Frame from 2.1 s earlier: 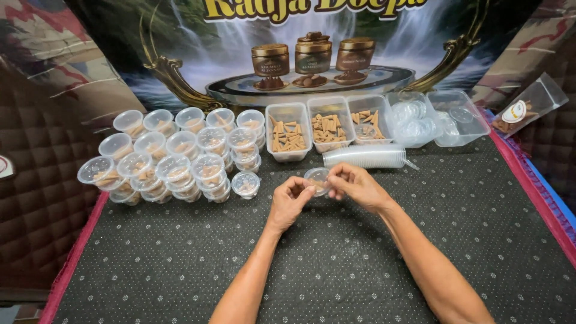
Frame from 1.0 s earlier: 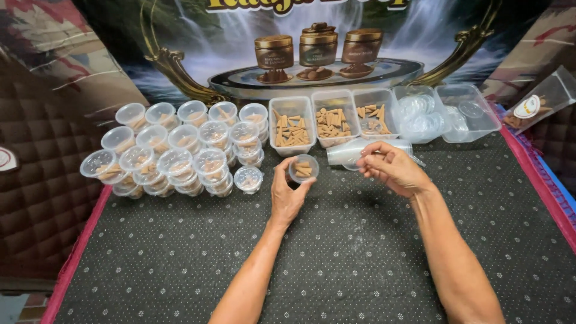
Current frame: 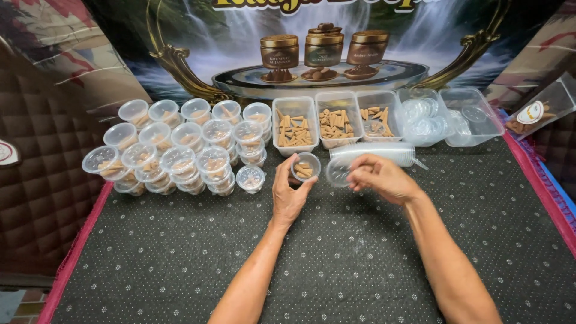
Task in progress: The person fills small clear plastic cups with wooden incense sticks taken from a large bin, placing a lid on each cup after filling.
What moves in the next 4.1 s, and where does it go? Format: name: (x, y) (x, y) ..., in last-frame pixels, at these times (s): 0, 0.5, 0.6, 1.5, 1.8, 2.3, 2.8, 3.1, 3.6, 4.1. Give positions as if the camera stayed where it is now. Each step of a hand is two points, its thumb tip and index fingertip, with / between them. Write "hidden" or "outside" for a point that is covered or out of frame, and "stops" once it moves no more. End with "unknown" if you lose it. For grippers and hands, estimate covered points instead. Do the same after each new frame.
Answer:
small clear plastic cup: (305, 168) (321, 173) (323, 172) (320, 178) (320, 184) (322, 183) (322, 175) (322, 172) (317, 172) (313, 173)
round clear plastic lid: (340, 172) (323, 171) (325, 170) (321, 173) (320, 180) (322, 178) (322, 172) (322, 169) (317, 170) (313, 171)
left hand: (315, 178)/(294, 155) (323, 190)/(313, 159) (326, 192)/(315, 158) (314, 174)/(310, 167) (318, 177)/(318, 168) (316, 176)/(312, 173) (319, 180)/(309, 161) (321, 182)/(310, 159) (323, 183)/(306, 164) (319, 182)/(304, 162)
right hand: (354, 174)/(349, 168) (333, 179)/(335, 176) (335, 175)/(338, 173) (329, 173)/(329, 163) (323, 179)/(322, 167) (329, 176)/(330, 165) (322, 182)/(330, 165) (323, 182)/(330, 163) (325, 180)/(329, 167) (322, 181)/(328, 173)

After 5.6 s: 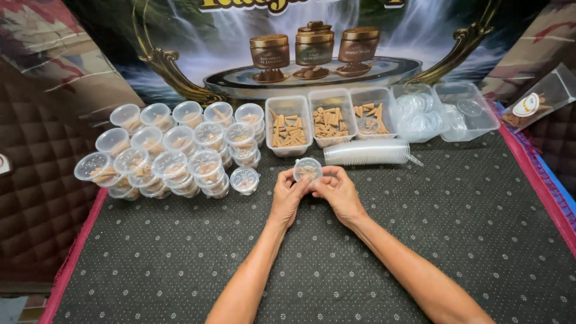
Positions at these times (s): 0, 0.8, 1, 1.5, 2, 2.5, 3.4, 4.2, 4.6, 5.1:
right hand: (313, 183)/(320, 171) (312, 186)/(321, 169) (323, 175)/(321, 164) (314, 187)/(322, 168) (323, 174)/(325, 160) (314, 185)/(324, 165) (319, 179)/(326, 162) (319, 181)/(324, 165) (324, 174)/(323, 164) (319, 179)/(326, 163)

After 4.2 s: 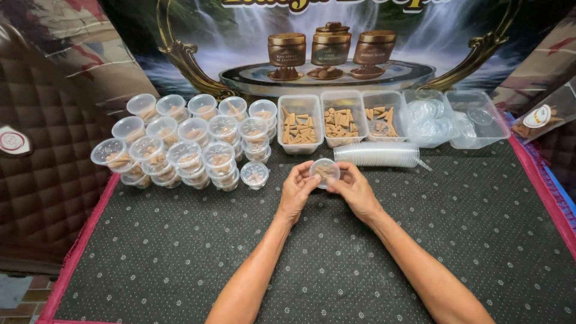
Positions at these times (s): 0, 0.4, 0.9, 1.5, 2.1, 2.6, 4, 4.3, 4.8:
left hand: (322, 177)/(313, 162) (322, 176)/(312, 162) (322, 177)/(312, 162) (322, 177)/(312, 162) (322, 177)/(312, 162) (322, 178)/(312, 162) (324, 194)/(316, 174) (322, 195)/(314, 178) (320, 198)/(312, 182)
right hand: (329, 179)/(334, 164) (333, 173)/(332, 163) (328, 178)/(335, 162) (338, 168)/(335, 161) (329, 177)/(332, 164) (333, 173)/(336, 162) (326, 192)/(332, 168) (325, 197)/(330, 178) (324, 197)/(329, 182)

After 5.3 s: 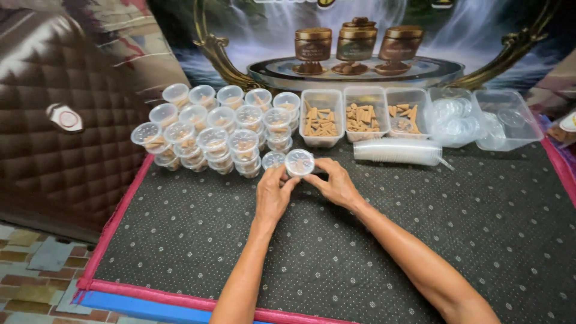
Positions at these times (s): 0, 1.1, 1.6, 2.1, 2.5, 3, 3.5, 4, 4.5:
small clear plastic cup: (300, 165) (274, 159) stops
round clear plastic lid: (300, 162) (273, 156) stops
small clear plastic cup: hidden hidden (362, 150) (362, 150) (362, 150) (363, 149) (345, 159) (352, 169) (350, 169)
left hand: (298, 180)/(289, 166) (283, 182)/(276, 173) (348, 177)/(344, 169) (348, 179)/(345, 174) (348, 179)/(346, 171) (365, 160)/(363, 140) (346, 170)/(337, 151) (343, 181)/(344, 161) (352, 185)/(342, 156)
right hand: (303, 177)/(306, 163) (303, 174)/(304, 158) (356, 184)/(356, 173) (357, 184)/(358, 176) (358, 183)/(360, 165) (361, 176)/(376, 147) (360, 176)/(377, 147) (353, 179)/(361, 154) (349, 182)/(357, 157)

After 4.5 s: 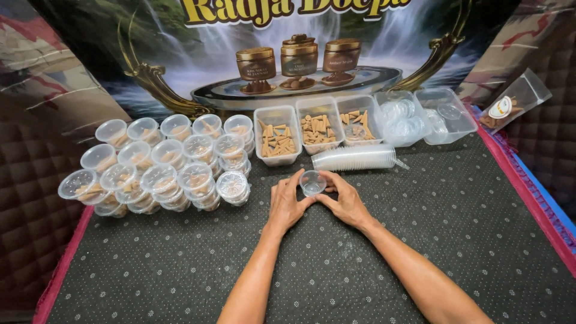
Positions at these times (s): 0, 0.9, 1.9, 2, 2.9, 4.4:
brown incense cone: hidden hidden (345, 114) (348, 112) (308, 190) (304, 191)
right hand: (313, 197)/(317, 171) (348, 123)/(349, 112) (341, 122)/(342, 113) (347, 114)/(347, 107) (319, 187)/(319, 174) (320, 127)/(321, 126)

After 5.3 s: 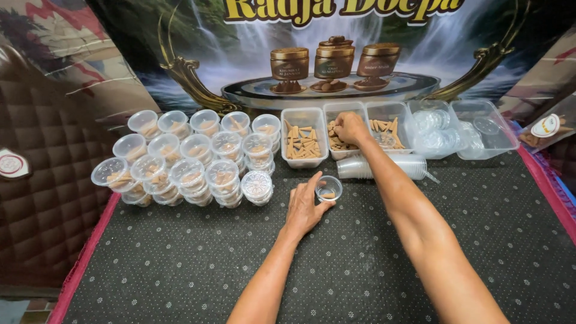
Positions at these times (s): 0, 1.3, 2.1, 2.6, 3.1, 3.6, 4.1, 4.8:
small clear plastic cup: (328, 189) (328, 189) (326, 193) (303, 186) (302, 185) (302, 184) (309, 185) (311, 199)
brown incense cone: (328, 195) (329, 197) (325, 199) (303, 192) (302, 191) (302, 190) (309, 192) (309, 206)
brown incense cone: (335, 127) (332, 187) (330, 192) (303, 185) (303, 183) (303, 182) (311, 183) (314, 202)
brown incense cone: hidden hidden hidden hidden hidden hidden (312, 142) (314, 195)
left hand: (334, 206)/(320, 173) (332, 207)/(322, 176) (333, 210)/(319, 178) (312, 199)/(289, 176) (312, 197)/(287, 175) (311, 198)/(287, 176) (317, 202)/(300, 180) (314, 216)/(301, 186)
right hand: (335, 128)/(335, 125) (336, 185)/(332, 176) (338, 193)/(335, 184) (314, 146)/(311, 134) (297, 136)/(293, 130) (295, 134)/(296, 129) (312, 152)/(311, 140) (326, 198)/(317, 187)

